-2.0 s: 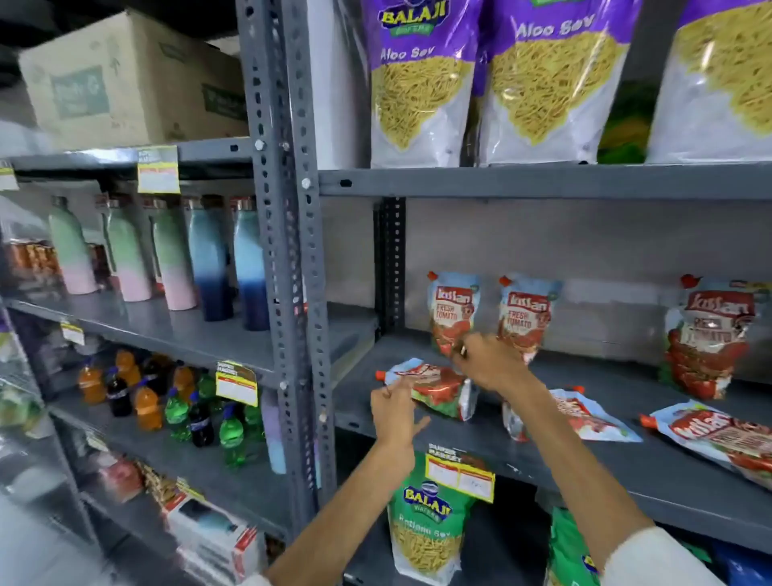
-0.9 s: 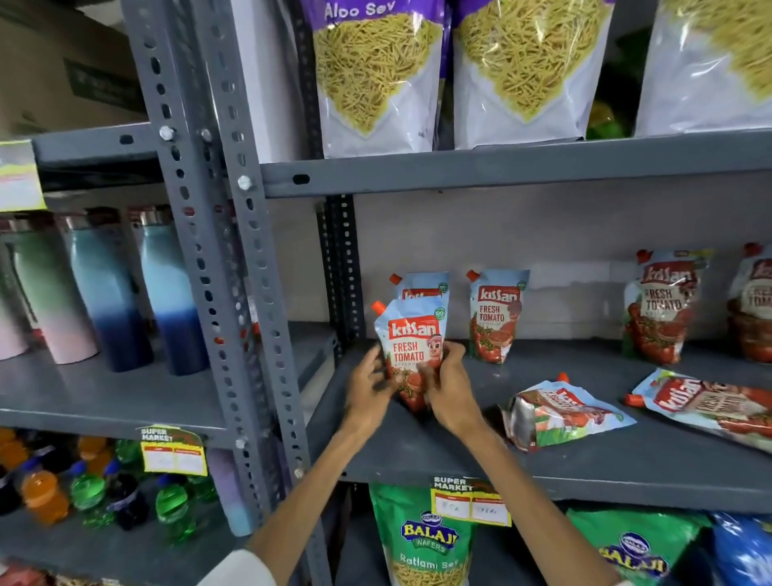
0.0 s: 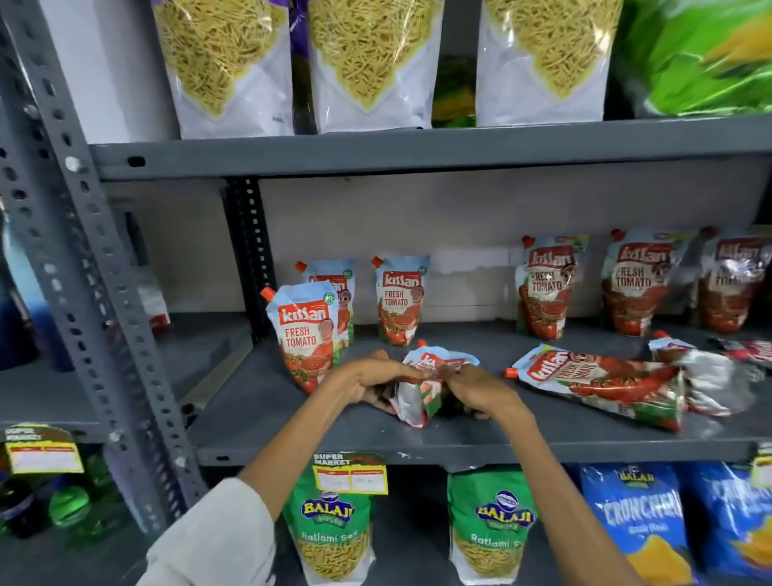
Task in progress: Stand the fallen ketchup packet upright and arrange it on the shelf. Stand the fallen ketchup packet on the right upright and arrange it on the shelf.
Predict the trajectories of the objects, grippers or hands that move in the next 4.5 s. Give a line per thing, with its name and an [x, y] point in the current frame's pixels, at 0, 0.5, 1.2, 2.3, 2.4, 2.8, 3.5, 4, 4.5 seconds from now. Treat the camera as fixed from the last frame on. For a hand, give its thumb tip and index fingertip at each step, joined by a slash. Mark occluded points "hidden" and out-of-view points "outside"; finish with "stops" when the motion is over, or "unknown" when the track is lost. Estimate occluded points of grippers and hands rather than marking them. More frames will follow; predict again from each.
small Kissan ketchup pouch: [428, 383] [401, 333] stops
large Kissan ketchup pouch: [606, 383] [606, 383] [606, 383] [593, 302] [591, 319] stops
large Kissan ketchup pouch: [706, 376] [706, 376] [706, 376] [706, 376] [706, 376] [706, 376] [680, 378] [713, 372] [716, 321]
left hand: [433, 381]/[413, 387] [400, 363]/[381, 324] [465, 370]/[459, 378] [581, 323]/[564, 292] [577, 332]/[557, 303] [581, 333]/[561, 309] [727, 349]/[699, 357] [769, 366]/[730, 352] [740, 344]/[712, 297]
right hand: [442, 362]/[443, 383] [415, 354]/[416, 333] [535, 336]/[541, 345] [618, 302]/[619, 283] [616, 315]/[615, 302] [643, 316]/[648, 301] [739, 351]/[744, 379] [762, 362]/[742, 362] [754, 329]/[754, 316]

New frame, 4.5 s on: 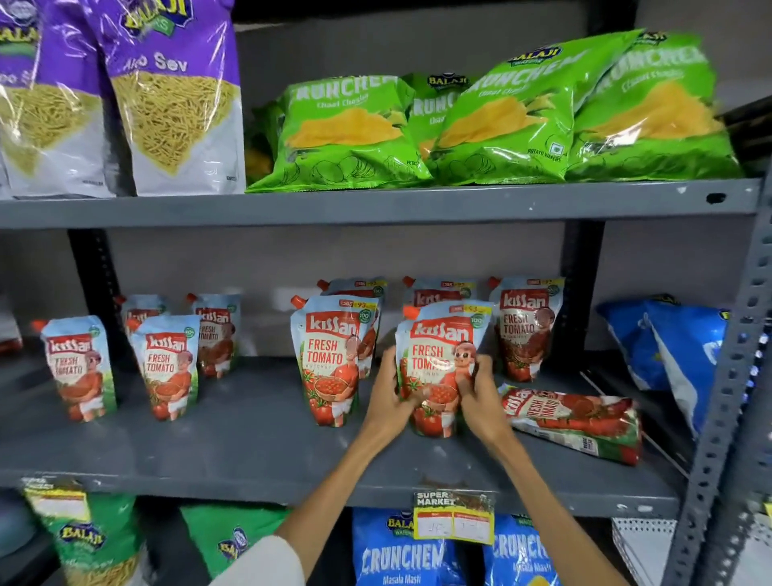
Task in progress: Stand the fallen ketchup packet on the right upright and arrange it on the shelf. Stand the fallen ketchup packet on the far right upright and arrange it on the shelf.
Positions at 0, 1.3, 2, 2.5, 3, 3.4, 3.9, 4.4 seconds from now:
large Kissan ketchup pouch: [572, 422] [553, 409] [556, 369] [563, 369] [565, 366] stops
left hand: [435, 391]/[413, 345] [576, 436]/[570, 424] [539, 388]/[518, 356] [567, 422]/[542, 372] [573, 425]/[541, 369] [456, 390]/[426, 364] [443, 400]/[419, 373] [446, 400]/[428, 374]
right hand: [464, 377]/[465, 364] [577, 390]/[574, 391] [583, 379]/[594, 364] [565, 389]/[573, 374] [566, 392]/[593, 374] [504, 381]/[511, 382] [445, 404]/[454, 379] [452, 401]/[462, 378]

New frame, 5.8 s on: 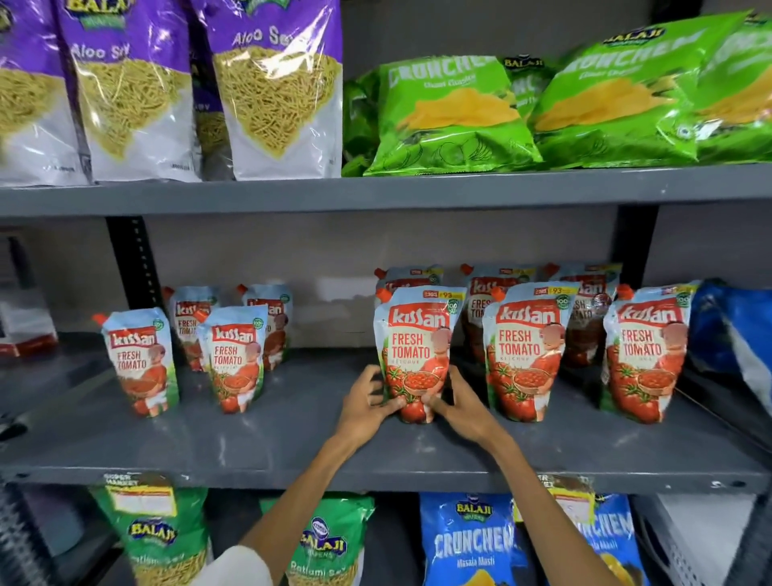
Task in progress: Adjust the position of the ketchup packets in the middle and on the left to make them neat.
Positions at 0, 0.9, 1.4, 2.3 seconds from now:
small Kissan ketchup pouch: [234, 358] [234, 358] [236, 359] [214, 351]
left hand: [406, 401]/[393, 375] [250, 411]/[232, 389] [219, 403]/[216, 378] [143, 403]/[133, 389]
right hand: [422, 396]/[431, 367] [293, 413]/[306, 401] [233, 398]/[253, 379] [183, 393]/[188, 389]

